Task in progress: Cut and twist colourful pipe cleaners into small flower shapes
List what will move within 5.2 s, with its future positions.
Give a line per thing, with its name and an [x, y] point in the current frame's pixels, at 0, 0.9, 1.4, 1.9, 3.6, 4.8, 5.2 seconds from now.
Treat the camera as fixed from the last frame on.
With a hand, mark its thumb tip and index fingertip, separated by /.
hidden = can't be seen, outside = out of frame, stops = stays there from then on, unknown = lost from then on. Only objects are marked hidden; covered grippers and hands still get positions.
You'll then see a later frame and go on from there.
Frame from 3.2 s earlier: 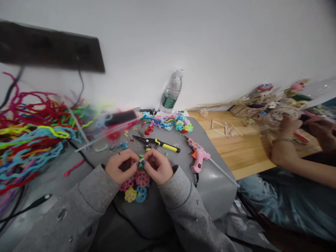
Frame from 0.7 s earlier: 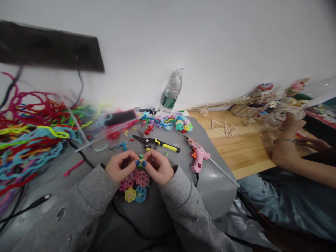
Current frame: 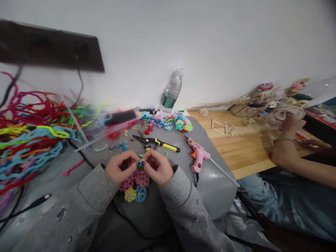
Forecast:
pink hot glue gun: [198, 151] [198, 151] [198, 151] [198, 151] [198, 152] [203, 151] [177, 153]
left hand: [138, 163]/[138, 165] [138, 163]/[139, 164] [138, 163]/[139, 165] [138, 163]/[139, 164] [143, 154]/[136, 154] [141, 155]/[137, 155] [144, 154]/[136, 154]
right hand: [142, 164]/[145, 164] [142, 165]/[145, 164] [141, 165]/[146, 165] [141, 165]/[146, 164] [195, 164]/[191, 163] [196, 166]/[189, 157] [178, 164]/[170, 167]

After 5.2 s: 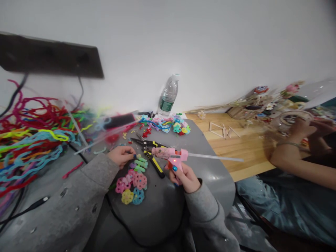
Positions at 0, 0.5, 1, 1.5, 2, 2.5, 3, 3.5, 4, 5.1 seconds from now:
pink hot glue gun: [173, 155] [164, 156] [163, 156] [164, 157] [165, 158] [167, 157] [171, 156] [168, 158] [172, 155] [171, 155]
right hand: [174, 166]/[167, 169] [162, 166]/[164, 173] [160, 166]/[165, 173] [161, 167]/[166, 174] [162, 169]/[163, 174] [164, 168]/[165, 170] [168, 167]/[168, 170] [165, 169]/[163, 168] [172, 166]/[169, 170] [171, 166]/[169, 171]

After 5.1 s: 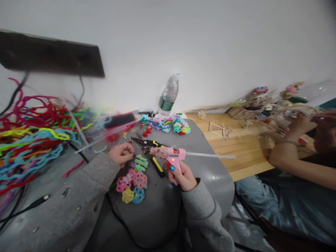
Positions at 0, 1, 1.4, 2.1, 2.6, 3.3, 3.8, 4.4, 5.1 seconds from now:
pink hot glue gun: [172, 155] [172, 154] [171, 154] [172, 154] [172, 154] [173, 154] [191, 151] [204, 152] [202, 149]
right hand: [171, 165]/[170, 170] [171, 165]/[170, 169] [171, 165]/[169, 169] [171, 165]/[169, 169] [171, 165]/[170, 169] [172, 165]/[169, 168] [189, 159]/[180, 160] [203, 158]/[199, 157] [201, 159]/[203, 159]

